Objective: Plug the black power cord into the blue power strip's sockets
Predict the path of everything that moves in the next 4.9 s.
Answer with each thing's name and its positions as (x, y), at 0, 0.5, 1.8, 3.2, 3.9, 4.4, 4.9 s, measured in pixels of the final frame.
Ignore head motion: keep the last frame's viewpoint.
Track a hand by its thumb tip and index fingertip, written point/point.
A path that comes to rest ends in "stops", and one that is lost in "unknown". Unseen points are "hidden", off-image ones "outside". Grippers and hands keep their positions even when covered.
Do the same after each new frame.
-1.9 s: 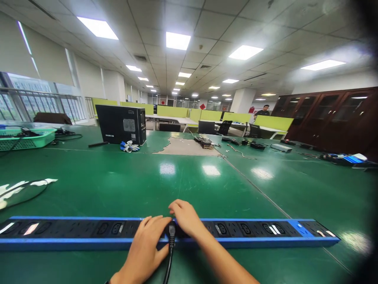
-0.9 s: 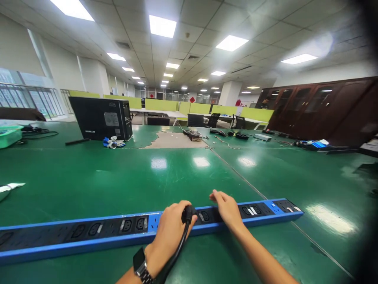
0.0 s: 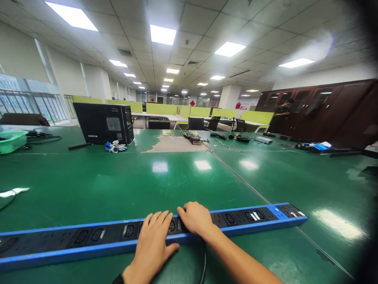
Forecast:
black power cord with plug: (205, 252) (204, 245) (148, 242) (157, 255) (156, 245) (83, 217) (69, 251)
left hand: (173, 242)/(174, 216) (185, 240)/(184, 214) (160, 230)/(163, 220) (144, 245)/(141, 218) (153, 235)/(167, 221) (105, 199)/(100, 183) (89, 233)/(90, 219)
right hand: (179, 207)/(183, 216) (180, 199)/(182, 212) (198, 204)/(201, 217) (141, 212)/(146, 219) (167, 209)/(171, 220) stops

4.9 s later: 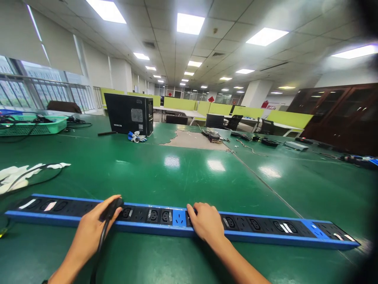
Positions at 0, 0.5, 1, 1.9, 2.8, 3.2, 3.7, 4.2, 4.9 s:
black power cord with plug: (108, 221) (130, 227) (134, 227) (132, 230) (179, 229) (179, 235) (178, 247) (180, 233) (214, 228)
left hand: (123, 209)/(122, 198) (141, 215)/(142, 203) (139, 226)/(133, 198) (142, 220)/(147, 208) (182, 224)/(185, 212) (166, 227)/(167, 205) (166, 226)/(167, 202) (174, 227)/(187, 211) (218, 218)/(217, 206)
right hand: (189, 204)/(193, 216) (189, 204)/(193, 217) (139, 192)/(145, 200) (192, 206)/(193, 216) (191, 205)/(193, 215) (169, 192)/(173, 203) (165, 197)/(169, 207) (208, 191)/(209, 206) (229, 196)/(223, 208)

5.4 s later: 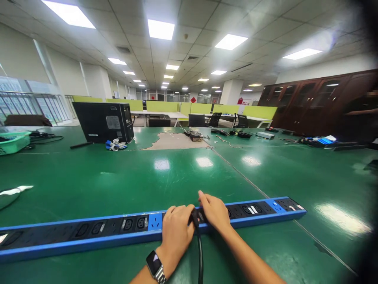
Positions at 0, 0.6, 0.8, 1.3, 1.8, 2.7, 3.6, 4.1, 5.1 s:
black power cord with plug: (197, 226) (204, 243) (203, 244) (199, 230) (199, 230) (153, 235) (157, 250) (156, 234) (100, 214)
left hand: (193, 219)/(198, 208) (179, 236)/(173, 210) (181, 236)/(174, 211) (191, 231)/(193, 209) (193, 224)/(204, 213) (155, 224)/(161, 212) (145, 234)/(144, 212) (150, 229)/(161, 214) (115, 200)/(115, 188)
right hand: (200, 192)/(199, 204) (175, 199)/(183, 209) (176, 199)/(184, 209) (186, 193)/(184, 203) (197, 197)/(200, 210) (194, 199)/(196, 207) (140, 207)/(148, 217) (167, 205)/(170, 214) (167, 206)/(172, 216)

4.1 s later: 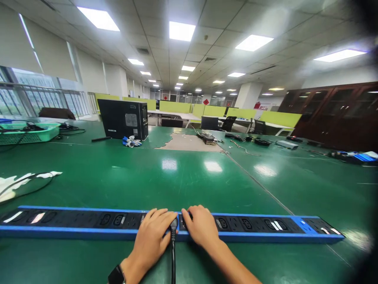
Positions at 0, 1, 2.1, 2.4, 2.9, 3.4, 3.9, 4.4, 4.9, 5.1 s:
black power cord with plug: (174, 235) (128, 207) (121, 240) (123, 246) (126, 235) (154, 222) (176, 236) (171, 252) (171, 252) (174, 239)
left hand: (168, 229)/(179, 215) (140, 196)/(139, 184) (122, 232)/(124, 208) (116, 233)/(124, 209) (130, 229)/(137, 211) (161, 212)/(162, 204) (170, 227)/(180, 215) (163, 240)/(165, 215) (162, 235)/(166, 213) (171, 233)/(177, 215)
right hand: (184, 207)/(187, 216) (184, 208)/(188, 218) (116, 203)/(124, 209) (119, 206)/(124, 215) (139, 202)/(140, 206) (185, 215)/(184, 213) (181, 202)/(177, 207) (157, 203)/(163, 211) (155, 201)/(161, 211) (171, 200)/(169, 205)

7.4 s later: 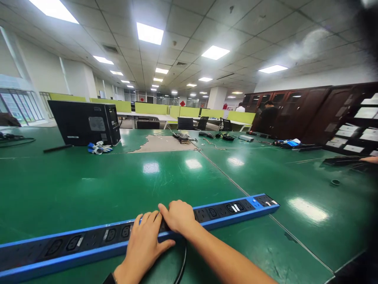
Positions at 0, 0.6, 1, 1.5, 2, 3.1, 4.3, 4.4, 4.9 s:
black power cord with plug: (185, 248) (184, 236) (170, 211) (132, 242) (140, 241) (141, 245) (184, 229) (188, 230) (174, 226)
left hand: (169, 238)/(164, 214) (172, 237)/(172, 212) (175, 193)/(173, 184) (140, 230)/(143, 216) (127, 243)/(127, 213) (135, 237)/(146, 220) (180, 223)/(183, 213) (181, 223)/(184, 213) (179, 213)/(179, 210)
right hand: (161, 205)/(170, 213) (178, 192)/(175, 204) (184, 203)/(188, 214) (185, 203)/(189, 215) (138, 203)/(144, 213) (187, 201)/(190, 209) (190, 202)/(195, 211) stops

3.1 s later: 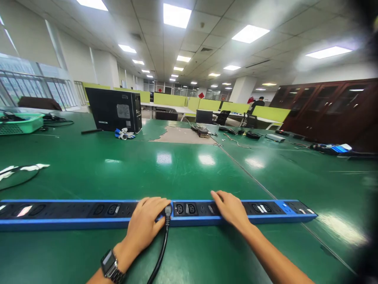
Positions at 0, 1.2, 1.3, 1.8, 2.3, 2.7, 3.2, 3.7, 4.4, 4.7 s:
black power cord with plug: (167, 222) (208, 217) (212, 219) (199, 213) (213, 217) (203, 214) (203, 214) (210, 220) (213, 238) (215, 233)
left hand: (162, 215)/(171, 202) (204, 211)/(207, 203) (205, 211)/(209, 203) (205, 202)/(203, 199) (203, 208)/(206, 198) (202, 205)/(203, 200) (204, 203)/(203, 202) (203, 211)/(210, 204) (186, 221)/(186, 201) (187, 223)/(187, 201)
right hand: (211, 192)/(212, 200) (213, 193)/(216, 203) (213, 193)/(217, 204) (214, 194)/(217, 204) (214, 194)/(217, 204) (214, 194)/(217, 204) (214, 194)/(217, 204) (214, 193)/(216, 203) (185, 192)/(191, 201) (185, 190)/(191, 202)

